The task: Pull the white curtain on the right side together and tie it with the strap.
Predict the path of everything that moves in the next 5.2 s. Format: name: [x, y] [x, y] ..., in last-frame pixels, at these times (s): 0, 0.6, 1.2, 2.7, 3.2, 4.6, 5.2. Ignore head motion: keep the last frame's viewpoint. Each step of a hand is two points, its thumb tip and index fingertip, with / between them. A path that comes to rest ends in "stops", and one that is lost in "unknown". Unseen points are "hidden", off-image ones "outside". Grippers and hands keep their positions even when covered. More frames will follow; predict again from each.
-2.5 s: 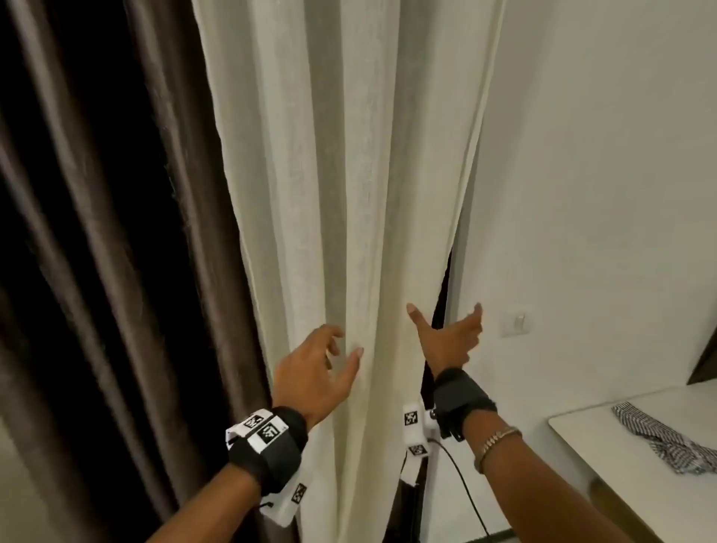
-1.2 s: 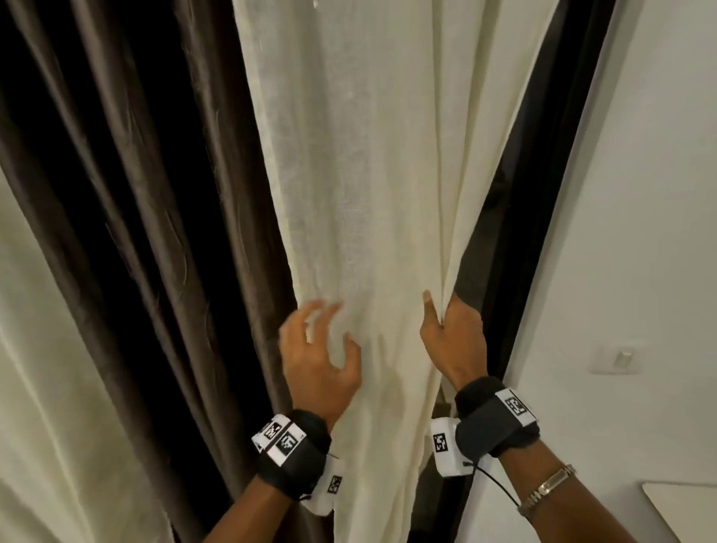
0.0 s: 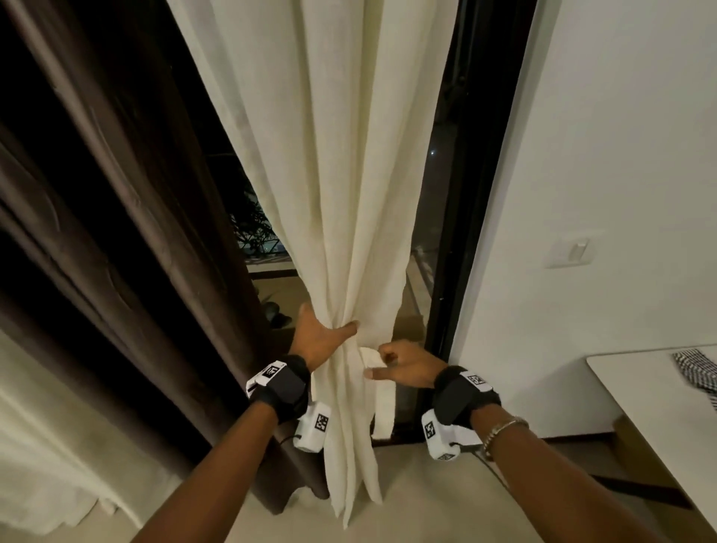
white sheer curtain: [336, 213] [342, 216] [341, 225] [330, 227] [373, 226] [378, 217] [366, 217]
white fabric strap: [382, 386] [376, 371] [370, 356] [370, 353] [338, 331] [382, 348] [364, 333]
left hand: [361, 324]/[339, 299] [371, 340]/[353, 309] [350, 326]/[335, 307] [362, 352]/[342, 317] [359, 348]/[340, 322] [394, 347]/[392, 344] [372, 327]/[324, 293]
right hand: [365, 375]/[383, 374] [369, 316]/[369, 307] [373, 319]/[377, 306] [366, 323]/[344, 322] [353, 306]/[368, 286] [359, 314]/[367, 299] [373, 325]/[371, 312]

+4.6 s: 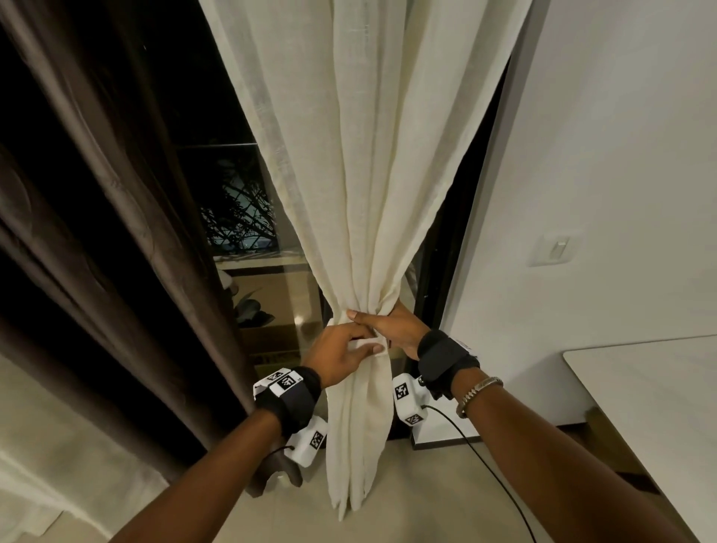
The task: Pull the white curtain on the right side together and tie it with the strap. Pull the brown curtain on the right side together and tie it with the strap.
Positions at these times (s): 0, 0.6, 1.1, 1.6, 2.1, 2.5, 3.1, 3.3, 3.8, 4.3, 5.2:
white sheer curtain: [364, 213] [352, 213] [328, 101] [333, 5] [329, 159] stops
white fabric strap: [367, 346] [348, 331] stops
brown satin curtain: [112, 257] [112, 257] [112, 257] [112, 257] [112, 257] [9, 207] outside [19, 207] outside outside outside
left hand: [381, 346]/[378, 343] [358, 326]/[308, 291] [271, 135]/[257, 127] [243, 131]/[242, 130] [136, 257]/[109, 231] [105, 289]/[74, 269] [110, 312]/[91, 288] [80, 306]/[28, 284] [87, 332]/[84, 314] [52, 324]/[51, 309] outside
right hand: [345, 312]/[353, 297] [359, 323]/[356, 310] [388, 128]/[389, 113] [452, 89]/[457, 98] [204, 220]/[217, 210] [174, 276]/[198, 269] [161, 279]/[161, 288] [167, 293]/[164, 310] [126, 293]/[133, 289] [51, 295]/[90, 284] [16, 301]/[16, 252]

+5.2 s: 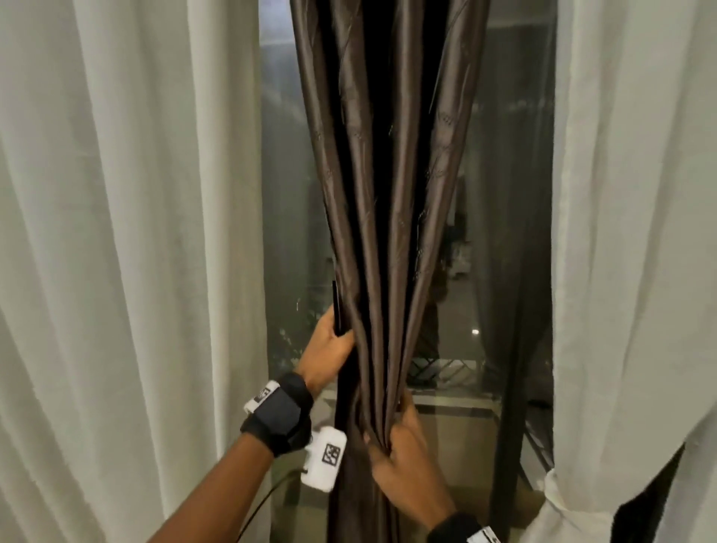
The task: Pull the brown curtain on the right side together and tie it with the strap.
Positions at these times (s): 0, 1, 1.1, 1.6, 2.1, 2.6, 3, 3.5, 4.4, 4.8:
brown satin curtain: [381, 269] [356, 228] [359, 227] [383, 236] [384, 237] [384, 243] [386, 238] [364, 245] stops
brown fabric strap: [337, 308] hidden hidden [366, 333] [345, 342] [338, 304] [343, 305] [302, 295] [319, 299] [326, 301]
left hand: [366, 322]/[367, 302] [363, 283]/[375, 294] [356, 277]/[371, 287] [350, 310]/[355, 279] [357, 307]/[352, 302] [318, 306]/[340, 302] [334, 289]/[353, 290] [325, 287]/[319, 315] [352, 280]/[371, 284] [355, 295]/[353, 289]
right hand: [359, 435]/[359, 390] [372, 279]/[388, 255] [364, 268]/[377, 258] [372, 296]/[384, 267] [352, 313]/[380, 271] [366, 331]/[381, 276] [361, 330]/[380, 277] [357, 325]/[360, 312] [356, 325]/[357, 304] [350, 327]/[375, 302]

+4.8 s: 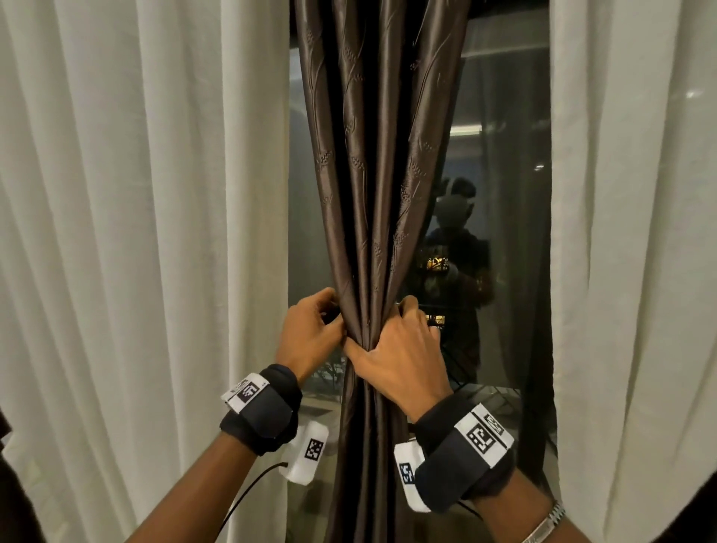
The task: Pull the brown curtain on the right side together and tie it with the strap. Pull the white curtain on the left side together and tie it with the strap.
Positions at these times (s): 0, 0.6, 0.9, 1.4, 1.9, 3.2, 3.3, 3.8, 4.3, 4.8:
brown satin curtain: [370, 263] [384, 267] [380, 264] [372, 270] [375, 279] [375, 335] stops
brown fabric strap: [330, 313] [364, 323] [390, 330] [374, 330] [379, 328] [378, 310] stops
white sheer curtain: [207, 246] [207, 246] [207, 246] [207, 246] [207, 246] [207, 246] [207, 246] [207, 246] [116, 305] [73, 290]
left hand: [352, 309]/[353, 304] [378, 327]/[379, 316] [393, 341]/[403, 319] [361, 324]/[379, 311] [372, 332]/[380, 309] [366, 416]/[360, 352] [334, 436]/[329, 384] [177, 381]/[146, 358] [192, 396]/[193, 383] [141, 348]/[110, 327]
right hand: [344, 338]/[372, 317] [378, 322]/[392, 325] [367, 343]/[358, 329] [384, 350]/[374, 335] [381, 340]/[385, 341] [390, 346]/[403, 310] [381, 354]/[394, 324] [191, 380]/[259, 340] [161, 361]/[208, 347] [199, 342]/[228, 341]

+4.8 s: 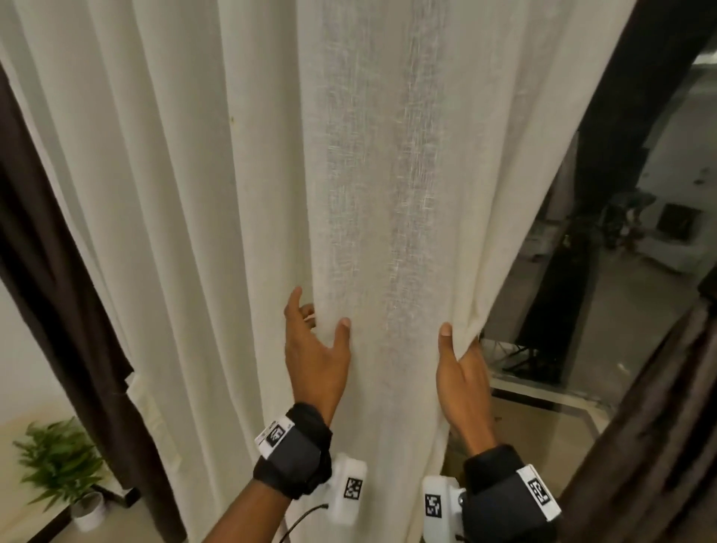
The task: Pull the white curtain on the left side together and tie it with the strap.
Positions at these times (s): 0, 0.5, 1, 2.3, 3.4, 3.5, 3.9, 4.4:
white sheer curtain: [375, 246] [388, 219] [345, 212] [395, 146] [351, 343] [355, 348] [348, 343] [342, 352]
white fabric strap: hidden hidden hidden hidden [396, 482] [400, 479] [418, 484] hidden
left hand: [343, 318]/[301, 288] [403, 357]/[412, 322] [334, 313]/[334, 298] [428, 271]/[428, 220] [361, 408]/[367, 387] [360, 407]/[369, 393] [349, 418]/[368, 404] [354, 420]/[357, 405]
right hand: [449, 322]/[445, 316] [427, 301]/[429, 290] [381, 297]/[389, 284] [341, 321]/[357, 285] [399, 468]/[380, 450] [405, 471]/[392, 453] [409, 436]/[411, 436] [360, 453]/[342, 435]

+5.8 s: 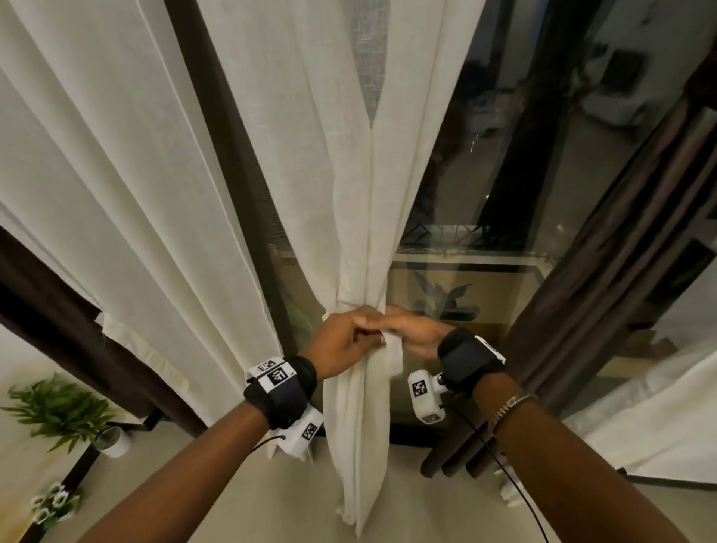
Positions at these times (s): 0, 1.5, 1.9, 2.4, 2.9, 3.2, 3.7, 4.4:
white sheer curtain: [350, 224] [364, 224] [365, 226] [355, 233] [354, 234] [356, 231] [350, 231] [362, 234]
white fabric strap: [392, 353] [379, 325] [373, 345] [373, 346] [376, 329] [371, 345] [362, 320] [383, 318]
left hand: [377, 338]/[383, 328] [382, 322]/[368, 324] [378, 336]/[359, 335] [385, 356]/[367, 335] [359, 357]/[379, 348] [373, 349]/[379, 339] [367, 317]/[369, 313] [372, 313]/[375, 306]
right hand: [358, 324]/[345, 316] [385, 334]/[360, 292] [373, 320]/[377, 304] [368, 310]/[372, 307] [370, 316]/[375, 307] [365, 317]/[378, 311] [376, 322]/[371, 314] [397, 312]/[392, 311]

